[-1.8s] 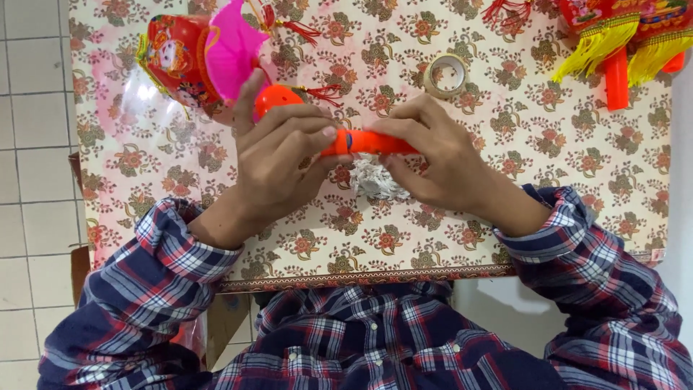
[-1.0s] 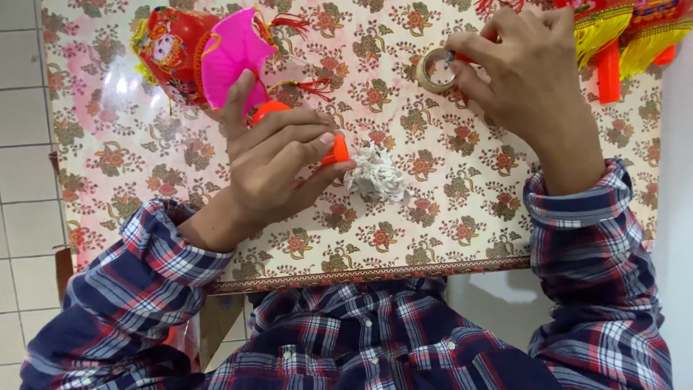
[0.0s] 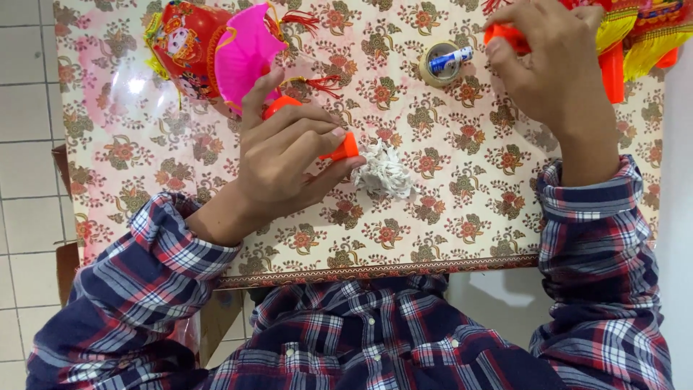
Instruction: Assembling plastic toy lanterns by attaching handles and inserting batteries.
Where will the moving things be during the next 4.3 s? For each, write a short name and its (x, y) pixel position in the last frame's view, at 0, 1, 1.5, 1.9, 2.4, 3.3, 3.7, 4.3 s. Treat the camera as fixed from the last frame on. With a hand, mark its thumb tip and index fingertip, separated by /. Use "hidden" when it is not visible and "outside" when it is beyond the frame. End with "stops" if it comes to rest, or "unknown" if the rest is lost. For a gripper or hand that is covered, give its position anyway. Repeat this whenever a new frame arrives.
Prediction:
orange lantern handle tube: (525, 36) (490, 29) (515, 12) (428, 110) (405, 150) (395, 151) (395, 133) (405, 123)
left hand: (366, 155)/(335, 151) (365, 151)/(336, 146) (364, 150)/(336, 146) (364, 152)/(349, 126) (376, 163)/(363, 142) (375, 154)/(361, 144) (365, 146)/(349, 125) (362, 144)/(347, 121)
right hand: (497, 37)/(493, 28) (478, 47)/(461, 57) (519, 14)/(493, 18) (408, 99)/(420, 89) (384, 155)/(376, 155) (382, 161)/(387, 128) (395, 145)/(395, 116) (424, 123)/(426, 109)

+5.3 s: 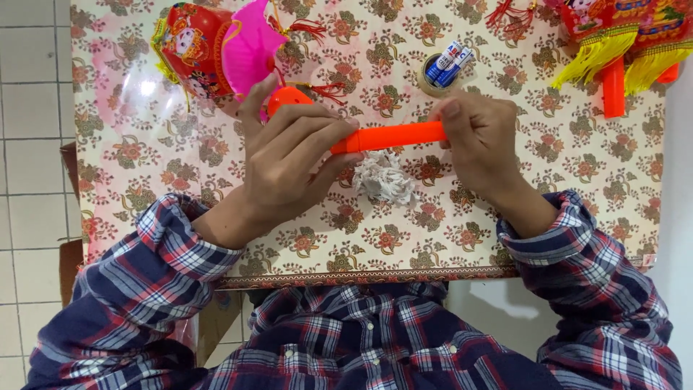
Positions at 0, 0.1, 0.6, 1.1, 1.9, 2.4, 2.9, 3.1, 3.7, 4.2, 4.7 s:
red toy lantern with pink roof: (214, 50) (214, 50) (214, 50) (214, 50) (214, 50) (235, 54) (257, 89) (293, 96) (306, 103) (310, 111) (337, 132)
orange lantern handle tube: (406, 134) (401, 129) (406, 137) (400, 140) (403, 175) (416, 128) (395, 116) (405, 88) (392, 71) (427, 108) (427, 108)
left hand: (368, 150)/(353, 129) (363, 148)/(348, 126) (368, 156)/(355, 132) (369, 154)/(357, 128) (358, 152)/(376, 158) (271, 101)/outside (281, 58)/outside (277, 59)/(271, 14) (280, 76)/(284, 44) (283, 81)/(280, 36) (313, 104)/(320, 64)
right hand: (451, 103)/(432, 133) (451, 108)/(425, 102) (444, 101)/(434, 137) (427, 122)/(413, 133) (392, 160)/(400, 180) (411, 114)/(409, 105) (397, 130)/(405, 120) (393, 131)/(401, 114) (395, 133)/(394, 100) (359, 194)/(356, 163) (392, 179)/(364, 149)

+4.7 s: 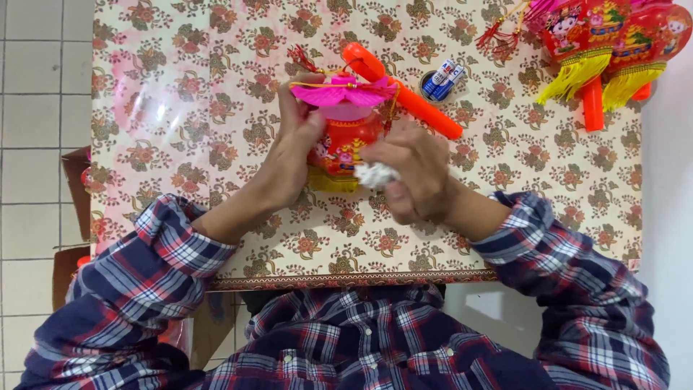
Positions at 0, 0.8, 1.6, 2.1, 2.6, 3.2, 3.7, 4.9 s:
red toy lantern with pink roof: (344, 134) (346, 139) (344, 136) (339, 133) (338, 127) (340, 137) (341, 138) (326, 134)
white cleaning rag: (376, 174) (364, 140) (353, 166) (346, 168) (345, 161) (371, 143) (353, 156) (342, 179)
left hand: (324, 108)/(328, 75) (332, 112)/(340, 72) (318, 113)/(318, 66) (319, 103)/(297, 63) (319, 97)/(337, 95) (299, 94)/(335, 103) (322, 113)/(341, 110) (296, 96)/(321, 114)
right hand: (391, 182)/(365, 155) (371, 145)/(364, 124) (363, 180)/(356, 161) (359, 185)/(348, 171) (354, 171)/(348, 159) (380, 149)/(377, 132) (362, 166)/(359, 150) (350, 191)/(348, 187)

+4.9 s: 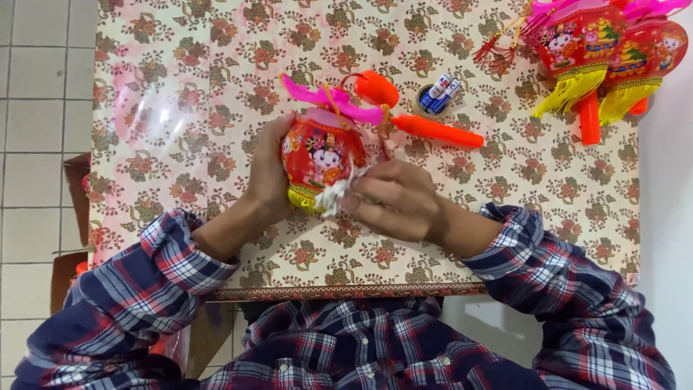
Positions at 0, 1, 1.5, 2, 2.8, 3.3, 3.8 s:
red toy lantern with pink roof: (324, 147) (346, 155) (352, 144) (319, 144) (333, 153) (324, 151) (318, 160)
white cleaning rag: (338, 194) (384, 140) (395, 134) (355, 156) (373, 157) (329, 208) (360, 173)
left hand: (294, 111)/(319, 127) (360, 186)/(352, 118) (310, 135)/(343, 134) (285, 125)/(320, 135) (276, 111)/(342, 124) (291, 123)/(323, 118) (288, 130)/(314, 136)
right hand: (347, 205)/(345, 201) (396, 144)/(391, 124) (404, 143)/(400, 124) (355, 170)/(359, 158) (369, 163)/(371, 146) (335, 214)/(333, 208) (365, 182)/(374, 179)

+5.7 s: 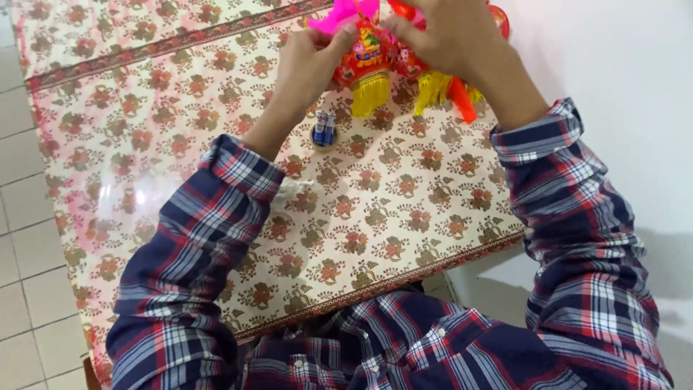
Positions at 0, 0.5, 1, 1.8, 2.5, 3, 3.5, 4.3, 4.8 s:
cardboard box of unwrapped lanterns: (79, 303) (79, 303) (79, 303) (79, 303) (79, 303) (110, 296) (108, 293) outside outside
left hand: (355, 31)/(354, 62) (364, 40)/(350, 75) (327, 55)/(308, 80) outside outside (87, 327)/(69, 332) (86, 337)/(94, 330) outside unknown

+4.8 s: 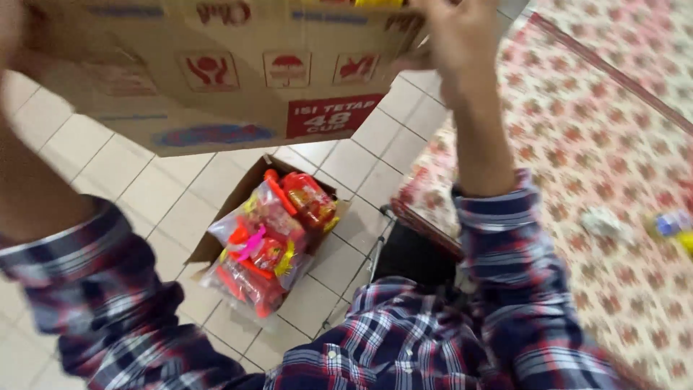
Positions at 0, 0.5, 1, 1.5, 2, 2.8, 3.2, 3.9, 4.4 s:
cardboard box of unwrapped lanterns: (233, 54) outside outside outside outside (539, 171) (551, 141) (565, 101) (559, 100)

